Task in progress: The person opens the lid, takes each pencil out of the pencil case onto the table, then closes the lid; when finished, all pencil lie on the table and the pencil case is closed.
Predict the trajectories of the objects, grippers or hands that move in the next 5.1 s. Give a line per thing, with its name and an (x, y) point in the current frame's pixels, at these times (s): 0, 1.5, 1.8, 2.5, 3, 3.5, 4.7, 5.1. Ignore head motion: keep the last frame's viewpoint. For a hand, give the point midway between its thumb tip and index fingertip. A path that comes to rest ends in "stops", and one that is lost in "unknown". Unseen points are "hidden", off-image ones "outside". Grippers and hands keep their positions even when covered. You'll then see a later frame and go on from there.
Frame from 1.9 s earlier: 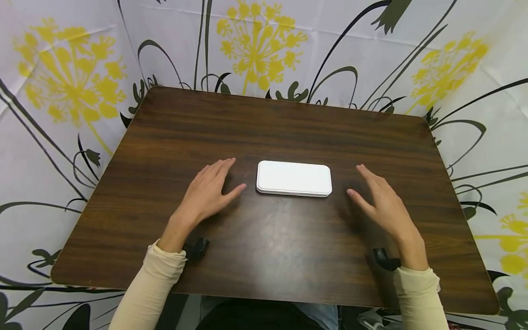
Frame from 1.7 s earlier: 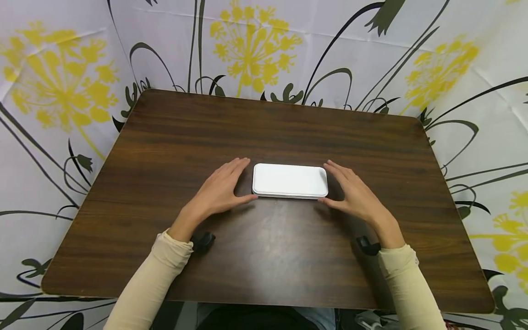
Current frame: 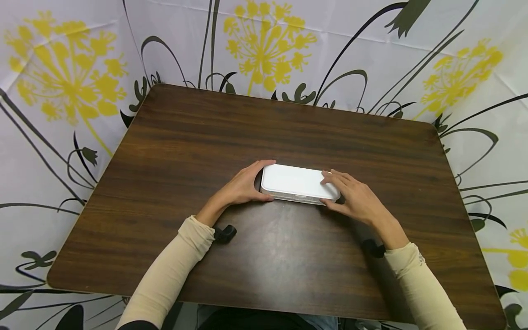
white pencil case lid: (300, 181) (305, 152) stops
green pencil: hidden (300, 174) (300, 174) (300, 175) (299, 175) (303, 174) (388, 189) (387, 188)
right hand: (312, 192) (308, 181) (308, 180) (308, 180) (309, 179) (315, 180) (394, 198) (394, 197)

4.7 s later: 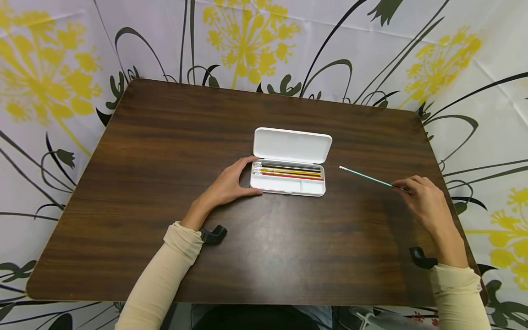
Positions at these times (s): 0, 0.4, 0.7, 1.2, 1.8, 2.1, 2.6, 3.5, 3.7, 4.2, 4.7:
green pencil: (374, 180) (373, 179) (367, 182) (366, 184) stops
right hand: (381, 188) (380, 187) (374, 189) (371, 192) (370, 193) (369, 190) (331, 170) (296, 173) (297, 174) (299, 174) (306, 168)

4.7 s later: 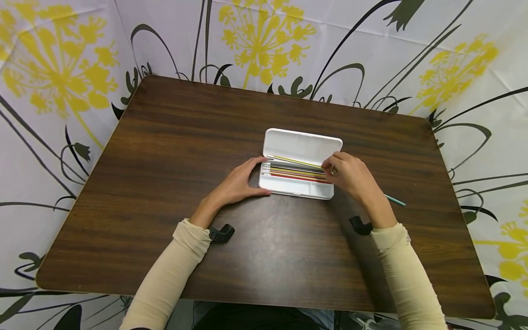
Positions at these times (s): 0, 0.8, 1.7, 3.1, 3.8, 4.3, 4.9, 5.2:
yellow pencil: (303, 164) (386, 184) (375, 191) (372, 196) stops
right hand: (316, 171) (390, 198) (382, 203) (325, 176) (303, 173) (303, 173) (303, 174) (309, 171)

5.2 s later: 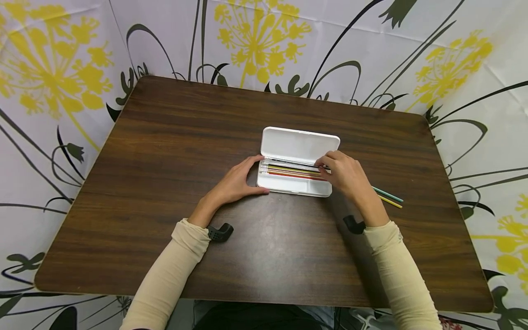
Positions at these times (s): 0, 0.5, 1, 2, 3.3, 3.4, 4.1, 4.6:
dark gray striped pencil: (299, 164) (351, 178) (385, 187) (373, 181) (379, 183) stops
right hand: (307, 169) (353, 185) (389, 197) (377, 191) (298, 169) (299, 170) (301, 171) (306, 171)

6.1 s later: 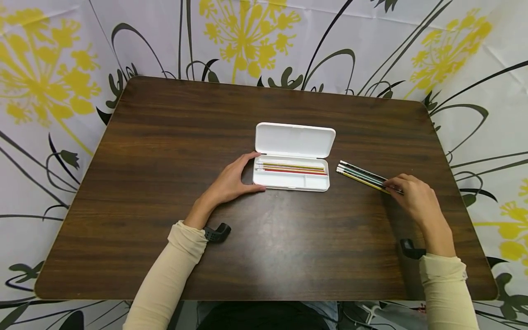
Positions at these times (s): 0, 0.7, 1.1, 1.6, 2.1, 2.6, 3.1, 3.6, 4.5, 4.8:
yellow pencil: (291, 166) (291, 166) (291, 166) (291, 166) (291, 166) (291, 165) (297, 160) (381, 177) (372, 174) (371, 174)
right hand: (373, 188) (368, 178) (322, 165) (293, 163) (293, 168) (293, 169) (306, 166) (381, 185) (375, 183) (373, 182)

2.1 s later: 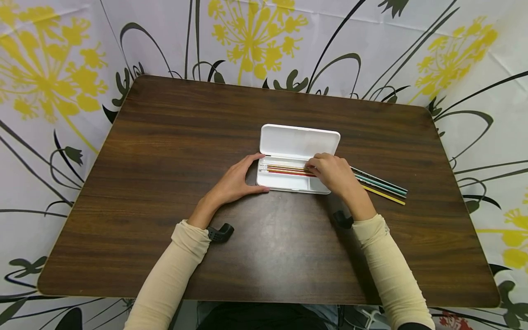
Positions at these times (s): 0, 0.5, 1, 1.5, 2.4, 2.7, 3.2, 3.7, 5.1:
yellow pencil: (295, 168) (295, 167) (302, 162) (386, 180) (377, 178) stops
right hand: (298, 170) (298, 170) (311, 168) (386, 189) (380, 186) (378, 185) (378, 185) (377, 185) (300, 175)

